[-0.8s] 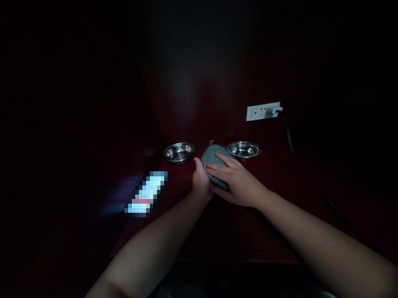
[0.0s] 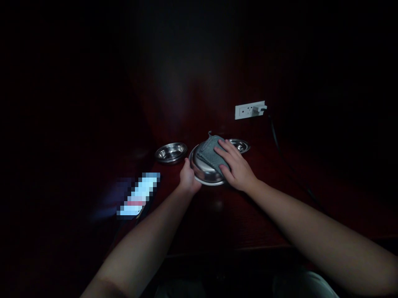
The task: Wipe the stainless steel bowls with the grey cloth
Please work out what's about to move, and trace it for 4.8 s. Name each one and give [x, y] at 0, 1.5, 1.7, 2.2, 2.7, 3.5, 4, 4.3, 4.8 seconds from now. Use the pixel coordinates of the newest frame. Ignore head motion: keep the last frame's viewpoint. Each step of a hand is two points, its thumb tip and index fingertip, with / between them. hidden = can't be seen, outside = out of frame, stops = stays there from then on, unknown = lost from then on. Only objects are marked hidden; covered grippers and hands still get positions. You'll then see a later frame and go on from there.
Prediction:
stainless steel bowl: [209, 165] [214, 166] [213, 167] [214, 167] [216, 168] [216, 168] [217, 169] [218, 171] [221, 166]
grey cloth: [212, 153] [227, 158] [225, 159] [227, 159] [227, 160] [229, 160] [229, 162] [230, 162] [234, 155]
left hand: [189, 157]/[201, 152] [190, 156]/[198, 158] [190, 156]/[199, 158] [191, 157]/[200, 156] [192, 156]/[200, 158] [192, 155]/[201, 157] [194, 155]/[204, 156] [194, 155]/[204, 157] [196, 156]/[210, 154]
right hand: [220, 167]/[214, 148] [230, 151]/[226, 150] [227, 156]/[225, 151] [236, 162]/[225, 148] [228, 156]/[227, 144] [229, 153]/[223, 147] [227, 156]/[223, 147] [227, 157]/[223, 147] [231, 150]/[231, 143]

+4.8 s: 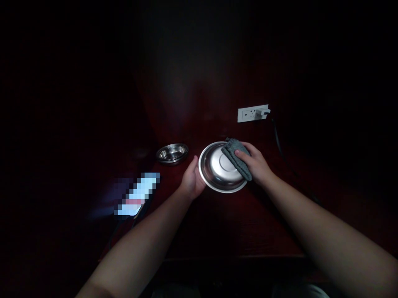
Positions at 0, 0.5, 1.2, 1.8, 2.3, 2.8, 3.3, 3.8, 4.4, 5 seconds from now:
stainless steel bowl: [223, 167] [224, 168] [224, 170] [223, 168] [225, 170] [226, 171] [226, 171] stops
left hand: [198, 156]/[212, 155] [207, 162]/[209, 158] [208, 160]/[210, 159] [210, 162]/[212, 161] [208, 160]/[213, 159] [210, 160]/[216, 161] [210, 161]/[217, 161] [210, 161]/[217, 161] [212, 162]/[217, 163] [208, 159]/[216, 159]
right hand: [234, 152]/[234, 144] [232, 153]/[234, 151] [231, 155]/[232, 154] [232, 155]/[235, 151] [231, 156]/[234, 154] stops

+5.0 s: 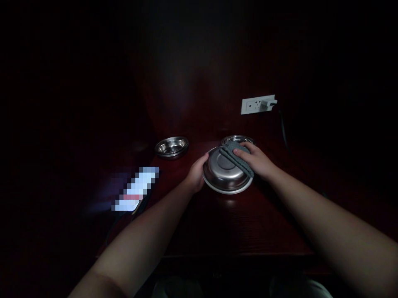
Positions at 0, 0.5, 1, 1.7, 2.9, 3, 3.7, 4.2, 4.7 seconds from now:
grey cloth: [237, 157] [239, 153] [236, 157] [242, 150] [238, 158] [238, 157] [235, 161] stops
left hand: [209, 154]/[218, 153] [210, 157]/[220, 156] [210, 156]/[219, 155] [199, 152]/[215, 152] [208, 155]/[218, 152] [209, 156]/[217, 152] [204, 152]/[218, 152] [207, 152]/[216, 152] [208, 152]/[221, 155]
right hand: [234, 151]/[235, 150] [237, 147]/[237, 148] [233, 150]/[235, 150] [241, 144]/[240, 144] [234, 152]/[235, 149] [236, 149]/[235, 148] [236, 148]/[230, 146] [234, 151]/[232, 152] [235, 150]/[234, 150]

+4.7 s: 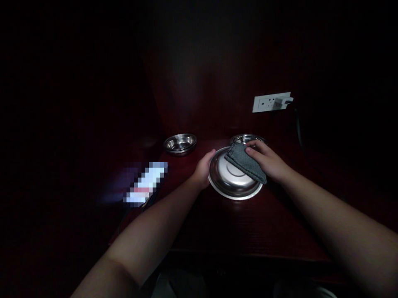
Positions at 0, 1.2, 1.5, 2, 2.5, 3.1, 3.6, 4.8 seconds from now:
stainless steel bowl: [235, 173] [234, 175] [234, 171] [235, 164] stops
grey cloth: [245, 161] [242, 162] [243, 157] [247, 152] stops
left hand: [217, 150]/[230, 153] [213, 150]/[224, 151] [209, 148]/[218, 148] [221, 156]/[223, 150] [218, 153]/[222, 150] [228, 162]/[224, 150] [228, 159]/[226, 148] [227, 158]/[226, 149]
right hand: [246, 149]/[244, 148] [241, 155]/[237, 153] [242, 154]/[240, 148] [246, 149]/[244, 142] [243, 153]/[241, 145] [247, 147]/[247, 141] [246, 148]/[245, 143] [245, 150]/[244, 144]

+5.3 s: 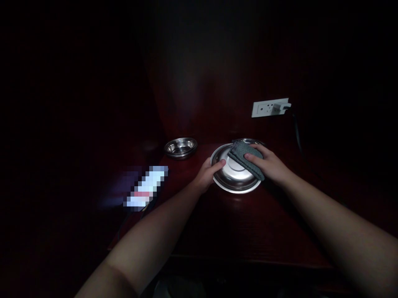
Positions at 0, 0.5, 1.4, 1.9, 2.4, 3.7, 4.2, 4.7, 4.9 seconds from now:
left hand: [227, 161]/[228, 154] [229, 163]/[228, 156] [227, 160]/[228, 157] [218, 154]/[224, 157] unknown

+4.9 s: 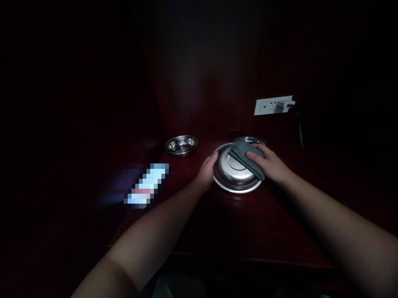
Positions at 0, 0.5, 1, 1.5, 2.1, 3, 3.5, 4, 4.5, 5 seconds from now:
grey cloth: [248, 158] [254, 150] [250, 153] [249, 156] [249, 157] [250, 154] [250, 156] [250, 157] [251, 153] [256, 149]
left hand: [218, 152]/[226, 152] [225, 159]/[227, 156] [224, 156]/[225, 152] [223, 155]/[224, 155] [221, 154]/[225, 154] [222, 156]/[224, 153] [219, 154]/[225, 153] [219, 153]/[225, 155] [219, 154]/[227, 152] [225, 160]/[228, 155]
right hand: [246, 154]/[246, 149] [254, 146]/[255, 145] [250, 150]/[251, 146] [247, 152]/[247, 149] [248, 151]/[249, 149] [251, 150]/[251, 147] [249, 151]/[249, 150] [249, 152]/[247, 150] [251, 149]/[251, 148] [256, 145]/[256, 143]

